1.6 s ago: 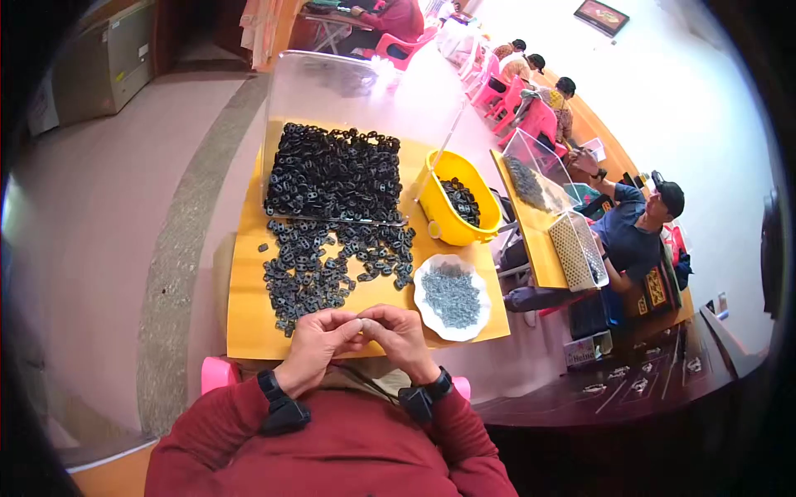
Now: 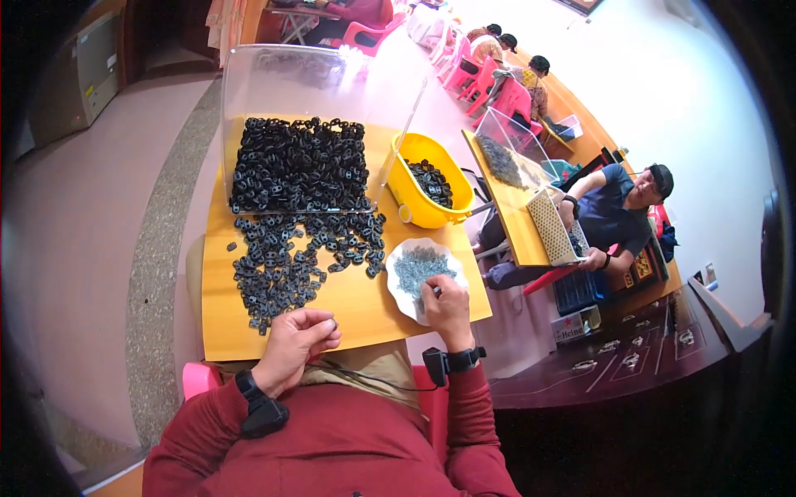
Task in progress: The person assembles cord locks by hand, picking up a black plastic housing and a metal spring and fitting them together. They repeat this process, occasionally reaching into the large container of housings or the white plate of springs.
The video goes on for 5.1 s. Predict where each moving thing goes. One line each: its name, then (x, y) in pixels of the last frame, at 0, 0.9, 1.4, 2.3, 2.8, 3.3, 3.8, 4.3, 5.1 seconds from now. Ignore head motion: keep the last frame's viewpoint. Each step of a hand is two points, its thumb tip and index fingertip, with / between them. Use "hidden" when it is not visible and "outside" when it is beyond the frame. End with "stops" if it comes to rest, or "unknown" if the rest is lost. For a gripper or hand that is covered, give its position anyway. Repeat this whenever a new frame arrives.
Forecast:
small metal spring: hidden (433, 278) (405, 293) (343, 326) stops
right hand: (427, 287)/(428, 287) (436, 281)/(438, 280) (407, 294)/(404, 295) (345, 327)/(343, 325) (346, 325)/(345, 323) stops

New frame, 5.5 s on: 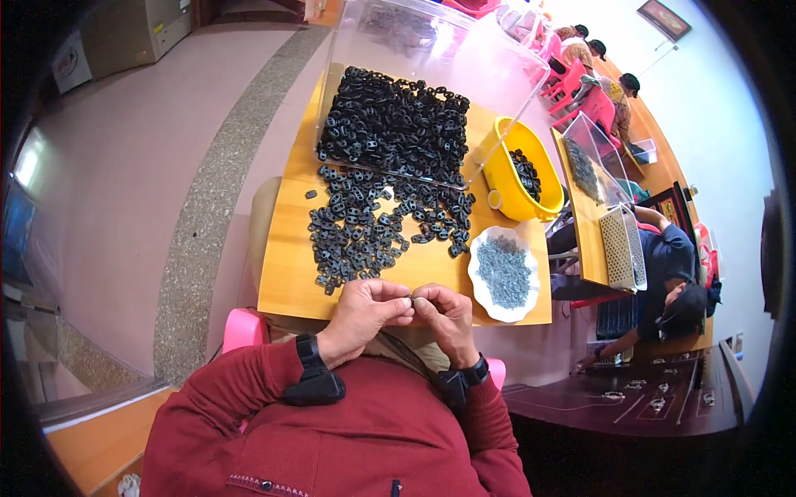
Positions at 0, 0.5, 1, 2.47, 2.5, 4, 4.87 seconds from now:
flat black cord lock plunger: (410, 301) (390, 275) (364, 249) (374, 261) (377, 262) (386, 272) (390, 277)
black oval cord lock housing: hidden hidden (392, 255) (402, 250) (402, 252) (397, 277) (402, 272)
left hand: (406, 300)/(409, 294) (388, 279)/(390, 272) (358, 252)/(357, 244) (369, 262)/(368, 254) (370, 263)/(369, 255) (379, 273)/(380, 267) (384, 278)/(384, 272)
right hand: (417, 301)/(414, 301) (414, 275)/(414, 266) (395, 267)/(396, 259) (405, 256)/(401, 242) (407, 260)/(402, 244) (402, 285)/(393, 265) (408, 279)/(405, 259)

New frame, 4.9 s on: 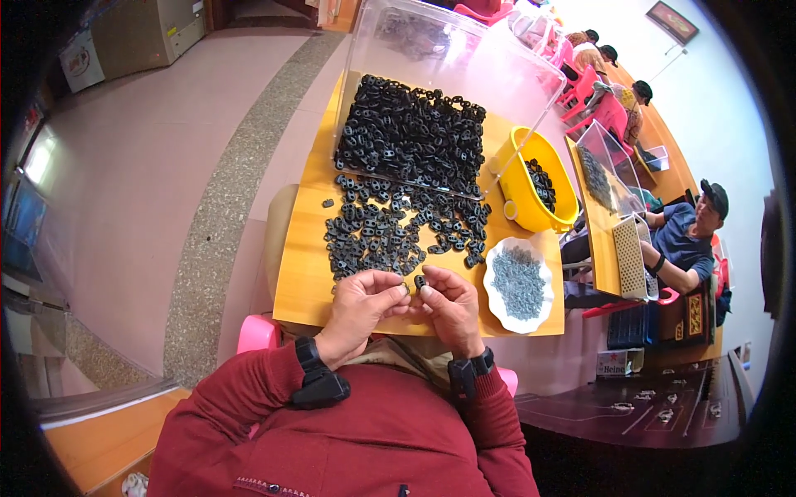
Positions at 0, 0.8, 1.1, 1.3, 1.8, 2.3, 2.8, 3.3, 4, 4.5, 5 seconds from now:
black oval cord lock housing: (419, 282) (416, 283) (418, 283) (418, 283) (417, 282) (415, 285) (412, 287) (414, 294) (414, 302) (417, 306) (418, 314)
right hand: (425, 289)/(422, 269) (422, 292)/(418, 274) (424, 292)/(419, 274) (423, 291)/(419, 274) (422, 291)/(419, 274) (421, 293)/(416, 277) (419, 293)/(415, 282) (420, 301)/(415, 282) (420, 311)/(415, 292) (423, 316)/(415, 298) (424, 326)/(418, 305)

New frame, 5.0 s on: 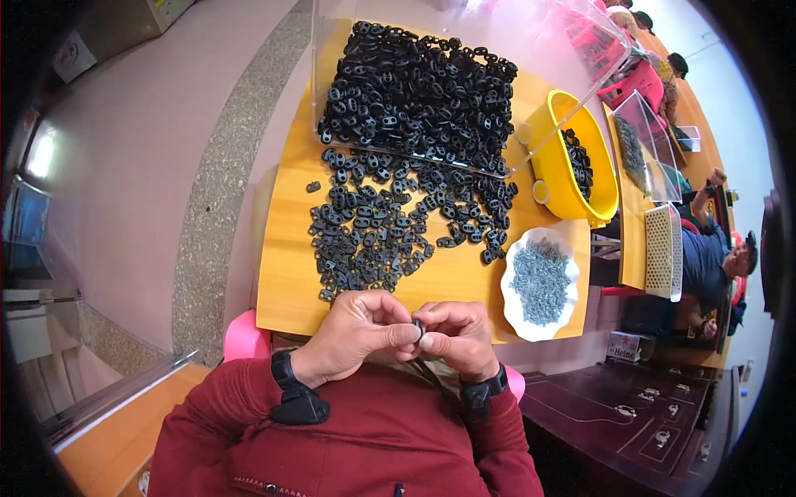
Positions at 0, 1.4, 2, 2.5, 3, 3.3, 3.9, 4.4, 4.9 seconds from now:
handful of black plastic housings: hidden hidden (462, 103) (462, 103) (443, 122) (446, 145) (446, 223) (435, 241) (435, 241)
left hand: (410, 328)/(412, 321) (413, 313)/(414, 313) (415, 315)/(418, 314) (421, 322)/(424, 323) (419, 320)/(422, 321) (419, 317)/(422, 316) (418, 306)/(422, 304) (418, 297)/(423, 293) (419, 302)/(424, 293)
right hand: (425, 343)/(420, 318) (557, 259)/(553, 243) (468, 129)/(481, 83) (439, 116)/(447, 75) (450, 134)/(445, 111) (452, 156)/(446, 135) (442, 232)/(438, 215) (450, 284)/(450, 261) (442, 290)/(447, 280)

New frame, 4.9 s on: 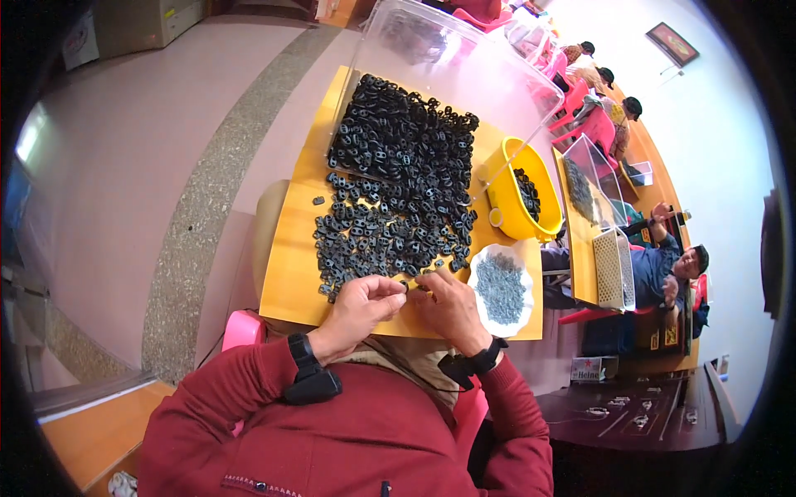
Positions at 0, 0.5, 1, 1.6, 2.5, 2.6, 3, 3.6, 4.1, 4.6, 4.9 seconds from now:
handful of black plastic housings: (405, 153) (405, 153) (390, 153) (421, 191) (419, 262) stops
black oval cord lock housing: hidden hidden hidden hidden (443, 333) (443, 333) (440, 335) (428, 305) hidden hidden hidden
flat black cord lock plunger: hidden hidden hidden hidden hidden hidden hidden hidden (430, 301) (438, 304) (414, 311)
left hand: (401, 298)/(405, 292) (403, 301)/(406, 295) (405, 301)/(407, 296) (404, 301)/(406, 297) (398, 292)/(401, 288) (399, 291)/(401, 288) (397, 291)/(399, 288) (396, 289)/(399, 285) (395, 290)/(399, 286) (393, 297)/(397, 293) (411, 316)/(413, 308)
right hand: (419, 291)/(422, 282) (387, 182)/(383, 132) (385, 156)/(396, 147) (413, 194)/(425, 191) (444, 277)/(450, 256) (450, 297)/(461, 283) (440, 341)/(444, 331) (428, 306)/(436, 295) (433, 309)/(437, 300) (438, 305)/(441, 304) (418, 312)/(414, 308)

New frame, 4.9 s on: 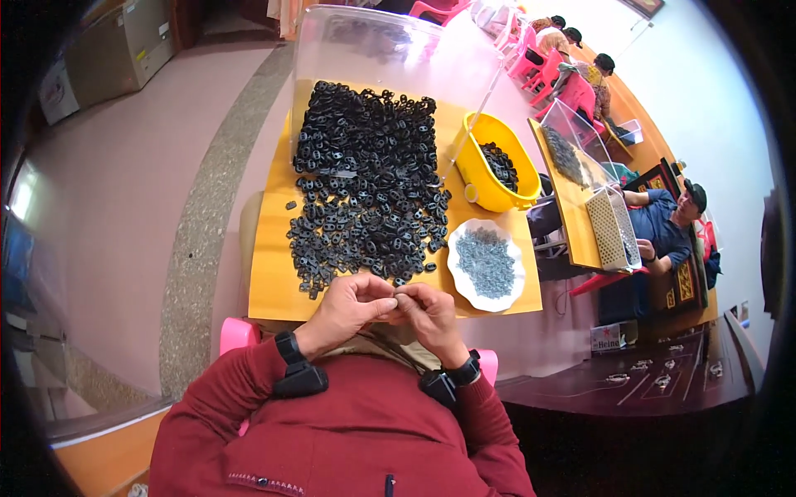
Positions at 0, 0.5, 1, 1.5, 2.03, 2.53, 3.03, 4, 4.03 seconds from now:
right hand: (401, 297)/(397, 294) (399, 301)/(393, 289) (399, 302)/(394, 292) (400, 299)/(398, 291) (428, 298)/(428, 289) (476, 274)/(477, 272) (481, 272)/(481, 271) stops

